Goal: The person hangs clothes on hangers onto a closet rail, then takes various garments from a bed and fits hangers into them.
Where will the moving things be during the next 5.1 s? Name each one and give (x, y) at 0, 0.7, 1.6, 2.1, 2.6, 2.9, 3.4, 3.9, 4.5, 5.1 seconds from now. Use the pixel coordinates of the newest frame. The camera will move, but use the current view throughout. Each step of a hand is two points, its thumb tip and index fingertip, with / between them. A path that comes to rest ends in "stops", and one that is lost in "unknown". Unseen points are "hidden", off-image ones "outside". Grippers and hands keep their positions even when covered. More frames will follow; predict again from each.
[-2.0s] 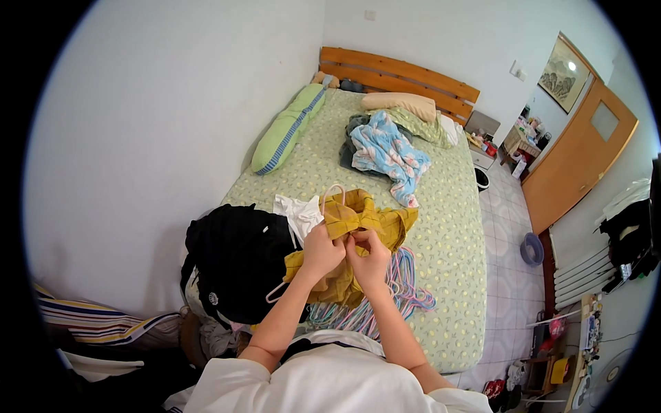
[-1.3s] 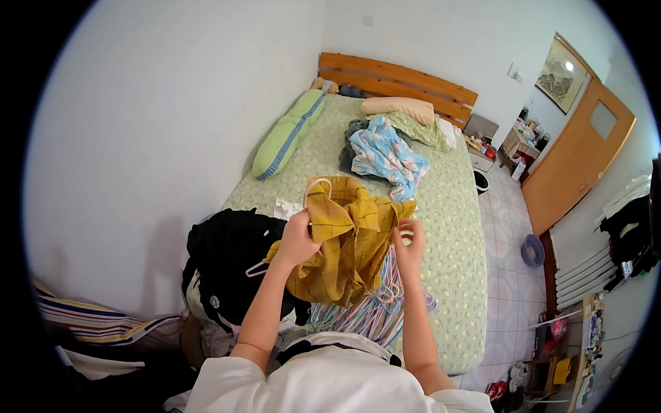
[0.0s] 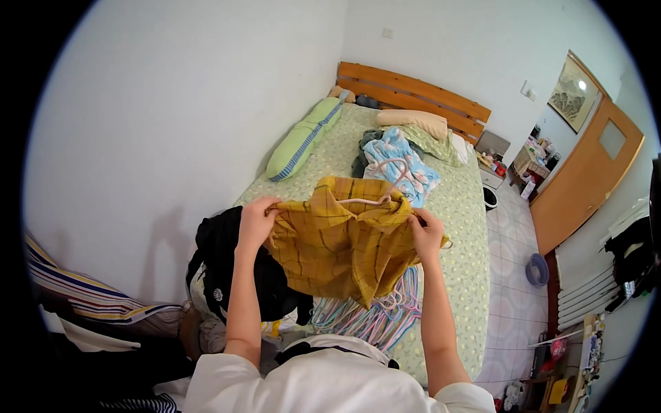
yellow plaid shirt: (346, 243) (368, 245) (293, 278) (283, 294) (299, 297) (304, 300) (306, 291) (295, 270) (280, 243) (339, 288)
pale pink hanger: (384, 196) (408, 202) (345, 253) (329, 283) (337, 280) (331, 279) (332, 261) (333, 238) (353, 220) (398, 249)
left hand: (278, 211)/(278, 202) (297, 207)/(304, 184) (274, 248)/(288, 234) (277, 281)/(292, 256) (295, 264)/(297, 271) (292, 262)/(298, 267) (293, 265)/(303, 252) (276, 232)/(276, 229) (268, 211)/(270, 200) (308, 241)/(308, 243)
right hand: (409, 216)/(413, 210) (435, 220)/(439, 216) (361, 237)/(350, 239) (347, 257)/(339, 255) (355, 264)/(351, 264) (348, 275)/(343, 275) (353, 276)/(349, 259) (360, 250)/(358, 249) (383, 242)/(381, 238) (424, 275)/(420, 268)

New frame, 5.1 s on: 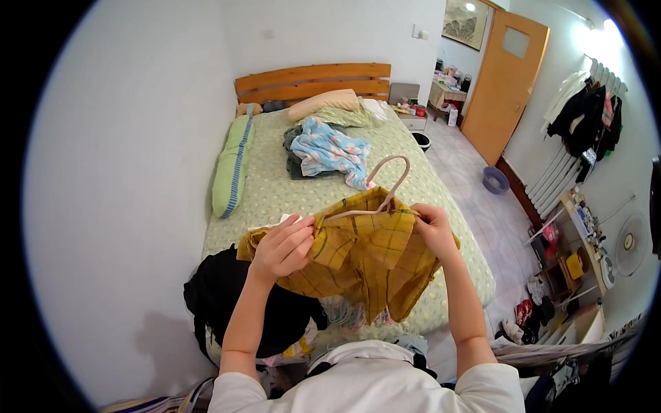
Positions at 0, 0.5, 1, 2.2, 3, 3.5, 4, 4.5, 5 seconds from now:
yellow plaid shirt: (362, 254) (435, 243) (482, 242) (458, 274) (453, 281) (459, 274) stops
pale pink hanger: (380, 208) (462, 198) (516, 202) (467, 223) (448, 231) hidden hidden hidden hidden
black long-sleeved top: (274, 310) (274, 310) (274, 310) (274, 310) (274, 310) (274, 310) (274, 310) (274, 310) (249, 293)
left hand: (305, 239)/(309, 240) (416, 224)/(418, 213) (475, 213)/(471, 211) (447, 232)/(443, 235) (439, 245)/(437, 238) (428, 244)/(426, 240) (330, 279)/(328, 277) (251, 307)/(234, 302) (251, 300)/(247, 301)
right hand: (409, 219)/(403, 216) (487, 206)/(484, 200) (532, 220)/(534, 216) (482, 226)/(483, 226) (464, 237)/(462, 232) (433, 235)/(432, 234) (338, 275)/(335, 274) (279, 295)/(275, 293) (277, 290)/(275, 287)

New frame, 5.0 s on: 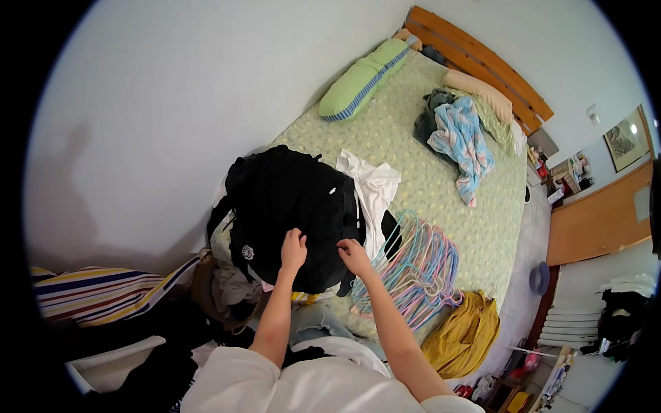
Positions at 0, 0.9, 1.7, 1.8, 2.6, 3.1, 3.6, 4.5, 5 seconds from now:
black long-sleeved top: (299, 215) (347, 229) (356, 199) (374, 192) (385, 233) (352, 203) (353, 228) (336, 263) (345, 264)
left hand: (304, 236)/(299, 234) (352, 244)/(354, 240) (329, 163)/(338, 144) (326, 155)/(334, 139) (434, 221)/(434, 207) (408, 165)/(398, 152) (210, 183)/(191, 151) (353, 243)/(349, 236) (372, 249)/(365, 248)
right hand: (339, 249)/(339, 243) (417, 221)/(406, 214) (465, 210)/(455, 203) (501, 213)/(491, 203) (455, 211)/(451, 202) (405, 244)/(408, 236) (489, 246)/(498, 223) (404, 273)/(403, 268) (388, 277)/(395, 277)

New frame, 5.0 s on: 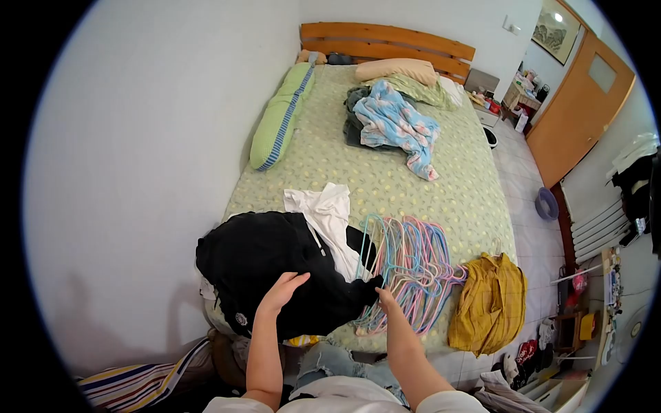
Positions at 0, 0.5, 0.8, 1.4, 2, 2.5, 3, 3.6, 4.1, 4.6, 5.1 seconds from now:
black long-sleeved top: (322, 294) (310, 290) (301, 285) (331, 279) (338, 287) (327, 290) (350, 302) (333, 299) (325, 293) (320, 289) (334, 288)
turquoise plastic hanger: (372, 263) (358, 245) (382, 204) (561, 197) (617, 199) (515, 297) (447, 316) (380, 260) (311, 254) (271, 267) (252, 260)
left hand: (309, 274)/(309, 276) (278, 232)/(274, 234) (248, 209)/(260, 210) (265, 181)/(277, 182) (306, 207)/(307, 195) (301, 201)/(296, 183) (367, 243)/(369, 226) (346, 226)/(337, 217) (284, 234)/(272, 240) (243, 252)/(237, 250) (235, 254)/(228, 254)
right hand: (374, 287)/(384, 285) (361, 267)/(357, 272) (402, 245)/(398, 247) (559, 235)/(563, 225) (601, 228)/(607, 217) (544, 255)/(546, 251) (476, 254)/(480, 250) (345, 283)/(353, 259) (380, 302)/(375, 290) (383, 281)/(382, 267) (450, 231)/(449, 218)

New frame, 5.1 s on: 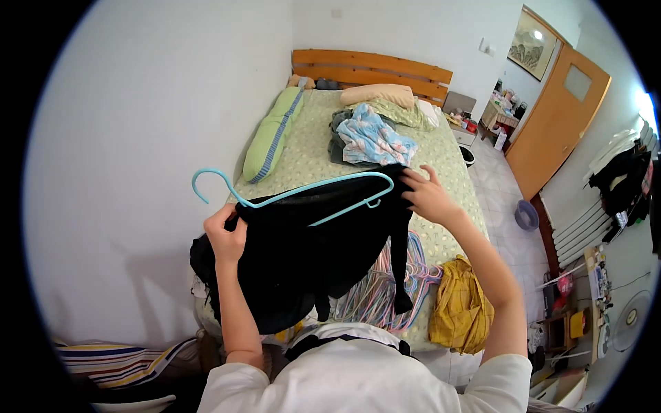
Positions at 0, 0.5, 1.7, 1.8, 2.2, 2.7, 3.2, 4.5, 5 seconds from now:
black long-sleeved top: (315, 246) (315, 237) (304, 262) (300, 252) (306, 259) (311, 252) (305, 256) (439, 292) (562, 281)
turquoise plastic hanger: (258, 206) (289, 204) (315, 190) (330, 183) (322, 184) (310, 176) (324, 177) (434, 196) (561, 232)
left hand: (242, 213)/(237, 213) (273, 212)/(269, 206) (260, 201)/(259, 197) (239, 192)/(237, 192) (266, 202)/(259, 194) (246, 193)/(239, 190) (260, 192)/(253, 185) (317, 203)/(326, 187) (469, 226)/(473, 218)
right hand: (409, 209)/(407, 199) (413, 160)/(409, 146) (388, 201)/(384, 190) (399, 196)/(396, 185) (395, 193)/(391, 176) (411, 181)/(409, 177) (372, 189)/(370, 176) (473, 201)/(479, 196) (557, 237)/(562, 233)

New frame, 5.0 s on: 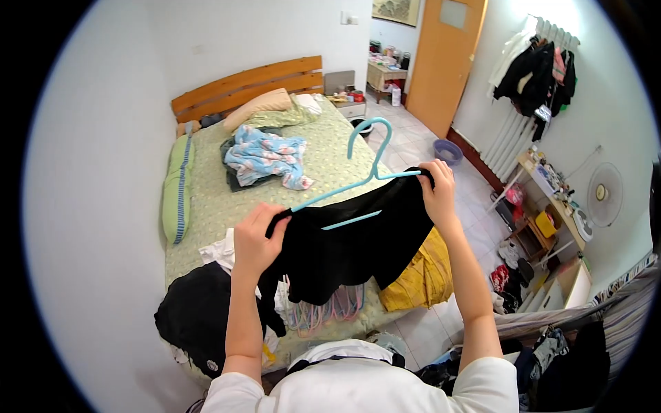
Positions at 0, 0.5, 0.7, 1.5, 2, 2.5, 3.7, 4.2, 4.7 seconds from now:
black long-sleeved top: (346, 246) (455, 249) (483, 249) (455, 250) (415, 252) (408, 261) stops
turquoise plastic hanger: (370, 182) (498, 227) (530, 227) (470, 199) (407, 210) (404, 217) (391, 219) stops
left hand: (285, 218)/(282, 210) (447, 249)/(446, 241) (481, 254)/(481, 244) (435, 210)/(434, 204) (383, 222)/(382, 218) (383, 227)/(383, 223) (297, 268)/(296, 265) (243, 310)/(243, 308) (245, 308)/(245, 305)
right hand: (419, 175)/(422, 168) (525, 218)/(526, 208) (552, 212)/(553, 204) (495, 200)/(496, 196) (427, 209)/(428, 207) (419, 219)/(420, 216) (301, 267)/(297, 261) (251, 306)/(247, 301) (258, 292)/(258, 281)

